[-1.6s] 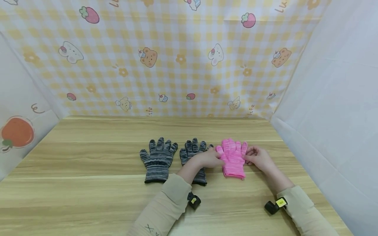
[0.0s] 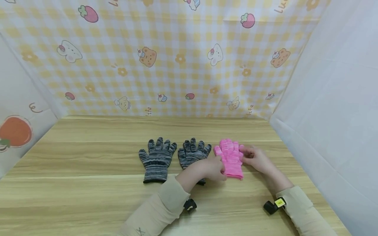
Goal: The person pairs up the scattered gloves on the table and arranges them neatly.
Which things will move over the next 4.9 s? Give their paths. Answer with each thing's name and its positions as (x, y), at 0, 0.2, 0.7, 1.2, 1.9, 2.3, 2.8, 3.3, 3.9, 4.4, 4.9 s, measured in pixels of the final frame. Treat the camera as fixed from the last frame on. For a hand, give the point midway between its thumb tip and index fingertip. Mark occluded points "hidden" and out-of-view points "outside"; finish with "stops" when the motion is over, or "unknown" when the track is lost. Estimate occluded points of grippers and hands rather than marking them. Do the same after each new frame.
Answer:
right hand: (239, 155) (238, 155) (236, 157) (237, 157) (233, 147) (229, 143) (226, 147) (225, 145) (224, 146) (222, 149) (219, 150)

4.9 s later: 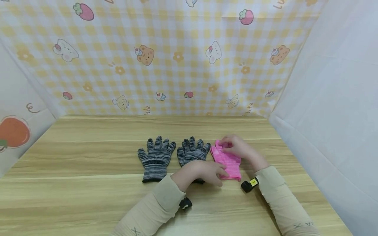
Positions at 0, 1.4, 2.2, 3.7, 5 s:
right hand: (219, 148) (216, 149) (219, 147) (230, 143) (233, 143)

